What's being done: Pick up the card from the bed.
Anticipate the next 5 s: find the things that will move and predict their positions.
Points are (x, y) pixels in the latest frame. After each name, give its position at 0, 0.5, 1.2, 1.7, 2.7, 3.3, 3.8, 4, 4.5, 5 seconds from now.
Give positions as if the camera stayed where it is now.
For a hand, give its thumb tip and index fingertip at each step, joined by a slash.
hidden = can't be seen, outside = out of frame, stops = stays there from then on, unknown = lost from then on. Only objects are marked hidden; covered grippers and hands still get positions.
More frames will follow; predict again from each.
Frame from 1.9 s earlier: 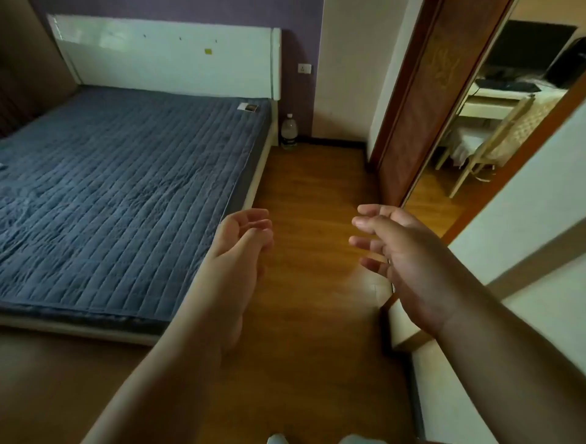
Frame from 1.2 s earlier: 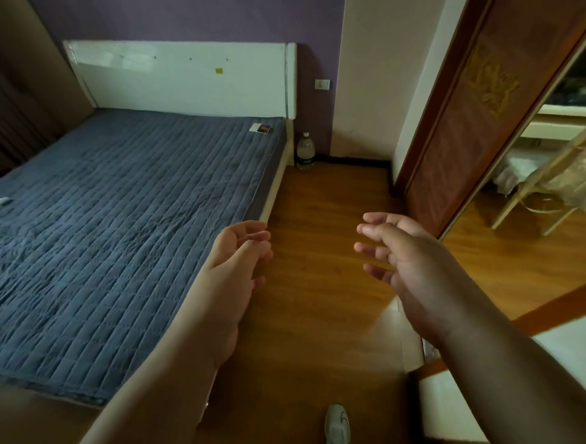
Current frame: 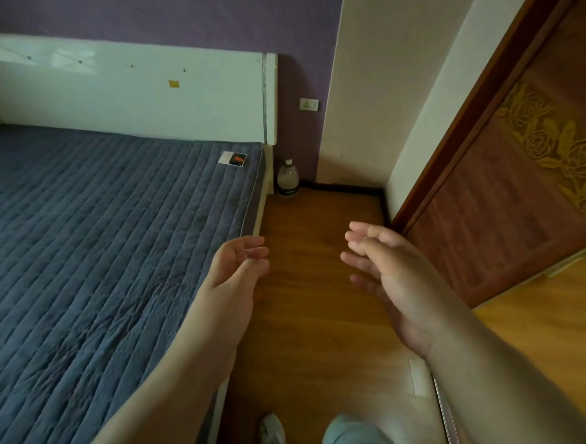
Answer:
left hand: (260, 258)/(264, 238) (273, 172)/(274, 157) (315, 100)/(316, 94) (279, 82)/(279, 72) (206, 62)/(200, 57) (209, 85)/(204, 85) (213, 116)/(210, 117) (214, 127)/(212, 128) (220, 145)/(218, 145) (219, 144)/(217, 144)
right hand: (354, 240)/(348, 222) (342, 155)/(339, 145) (358, 97)/(355, 92) (316, 67)/(313, 65) (220, 43)/(214, 47) (216, 79)/(213, 81) (227, 120)/(223, 125) (229, 133)/(227, 139) (244, 164)/(240, 167) (247, 170)/(242, 169)

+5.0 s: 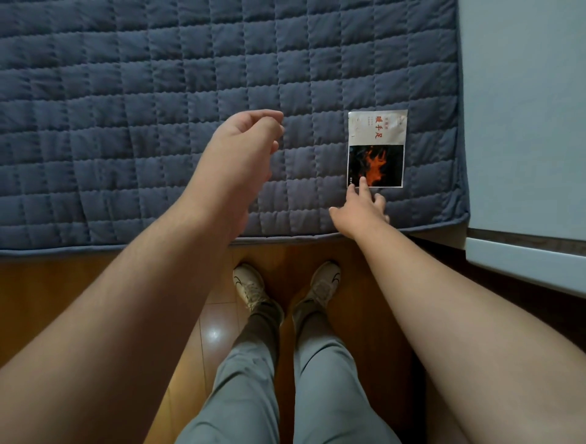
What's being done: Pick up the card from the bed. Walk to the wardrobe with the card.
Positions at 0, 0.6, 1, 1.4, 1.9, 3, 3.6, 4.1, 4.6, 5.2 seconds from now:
white and black card packet with orange flame picture: (377, 149) (376, 130) outside hidden hidden hidden hidden hidden hidden hidden
left hand: (272, 126)/(285, 114) (275, 116)/(274, 90) unknown
right hand: (333, 208)/(350, 186) (362, 163)/(367, 147) unknown

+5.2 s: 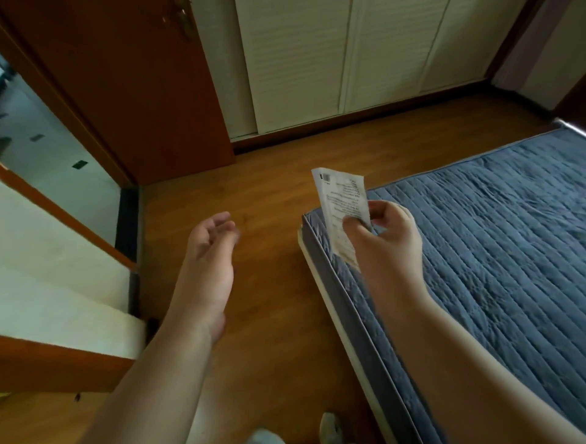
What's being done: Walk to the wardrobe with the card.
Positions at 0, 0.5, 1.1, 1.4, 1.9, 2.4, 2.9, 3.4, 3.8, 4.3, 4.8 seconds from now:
white and black card packet with orange flame picture: (342, 213) (263, 126) (239, 77) (252, 53) (290, 23) (320, 21) (328, 3) outside outside outside outside
left hand: (229, 218)/(226, 206) (179, 111)/(182, 105) (172, 68)/(172, 54) (196, 46)/(198, 36) (249, 18)/(253, 12) (286, 4)/(290, 0) outside outside outside outside outside
right hand: (350, 216)/(356, 208) (267, 128)/(275, 126) (241, 78)/(246, 78) (254, 55)/(260, 56) (291, 23)/(297, 27) (319, 18)/(326, 24) (327, 1)/(330, 7) outside/(357, 1) outside outside outside

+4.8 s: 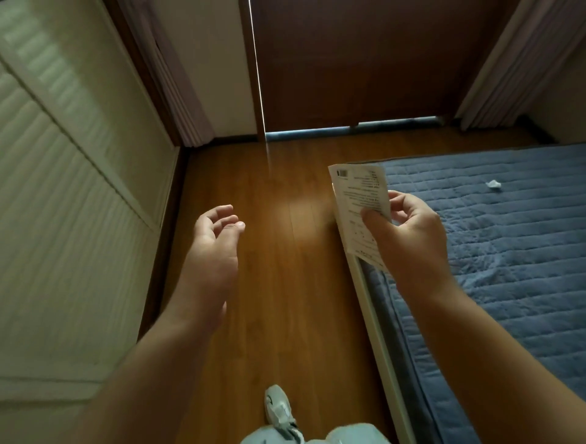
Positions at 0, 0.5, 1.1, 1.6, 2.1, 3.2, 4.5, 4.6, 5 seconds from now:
white and black card packet with orange flame picture: (362, 212) (331, 124) (322, 57) (297, 46) (252, 14) outside outside stops
left hand: (234, 223)/(231, 207) (251, 117)/(248, 111) (272, 59)/(267, 55) (254, 52)/(252, 53) (216, 18)/(215, 18) outside outside outside outside
right hand: (366, 210)/(374, 205) (332, 117)/(340, 116) (324, 49)/(328, 53) (296, 41)/(301, 43) (252, 10)/(254, 11) outside outside stops

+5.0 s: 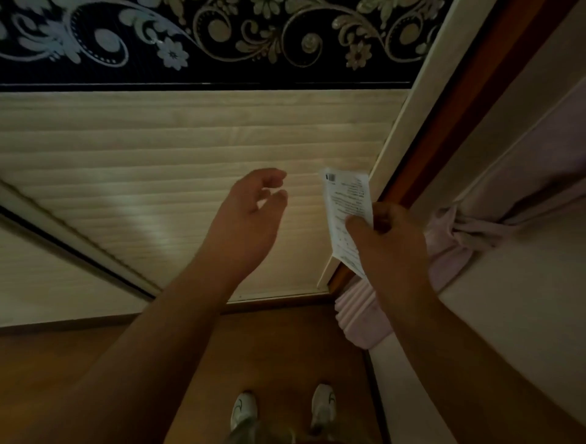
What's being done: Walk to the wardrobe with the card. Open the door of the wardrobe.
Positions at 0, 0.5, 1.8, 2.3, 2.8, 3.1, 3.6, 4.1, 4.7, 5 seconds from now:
white and black card packet with orange flame picture: (349, 220) (424, 220) (459, 186) (444, 182) (434, 187) (434, 187) (436, 189) (424, 188) (408, 191) (395, 194)
cream slatted sliding wardrobe door with black floral band: (183, 133) (198, 133) (223, 121) (211, 121) (208, 124) (212, 124) (209, 123) (176, 124) (137, 125) (118, 127)
left hand: (280, 188)/(288, 172) (406, 152)/(440, 120) (413, 116)/(437, 93) (378, 137)/(383, 78) (375, 158)/(374, 106) (351, 164)/(369, 115) (326, 152)/(346, 119) (283, 160)/(297, 122) (232, 163)/(238, 123) (224, 169)/(222, 126)
right hand: (351, 214)/(360, 210) (423, 214)/(434, 211) (464, 183)/(470, 183) (449, 177)/(454, 178) (442, 181)/(446, 181) (442, 182)/(448, 183) (443, 184)/(448, 184) (430, 182)/(435, 182) (411, 184)/(418, 184) (399, 188)/(409, 189)

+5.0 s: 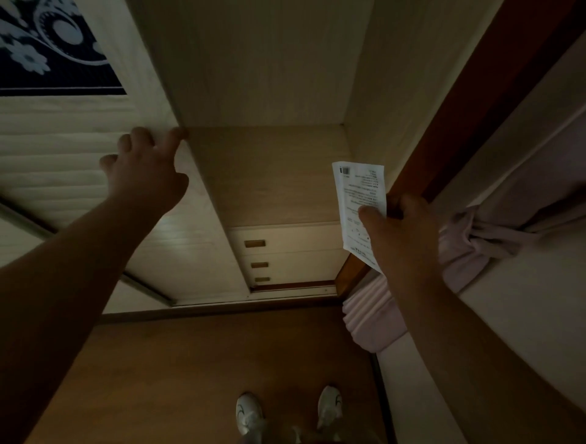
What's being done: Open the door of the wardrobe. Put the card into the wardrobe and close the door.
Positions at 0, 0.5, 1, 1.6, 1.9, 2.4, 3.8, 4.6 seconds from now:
white and black card packet with orange flame picture: (360, 212) (301, 209) (291, 212) (323, 190) (338, 175) (333, 198) (345, 191) hidden
cream slatted sliding wardrobe door with black floral band: (46, 137) (177, 210) stops
left hand: (181, 181)/(178, 135) (223, 174)/(255, 201) (275, 225)/(278, 219) (310, 200)/(312, 199) (297, 172)/(288, 167) (277, 187)/(284, 183) (297, 199)/(300, 185) (286, 162)/(286, 156)
right hand: (363, 207)/(376, 207) (316, 213)/(320, 207) (314, 229)/(319, 203) (326, 200)/(329, 193) (338, 182)/(341, 179) (333, 202)/(337, 201) (323, 216)/(339, 200) (321, 153)/(332, 153)

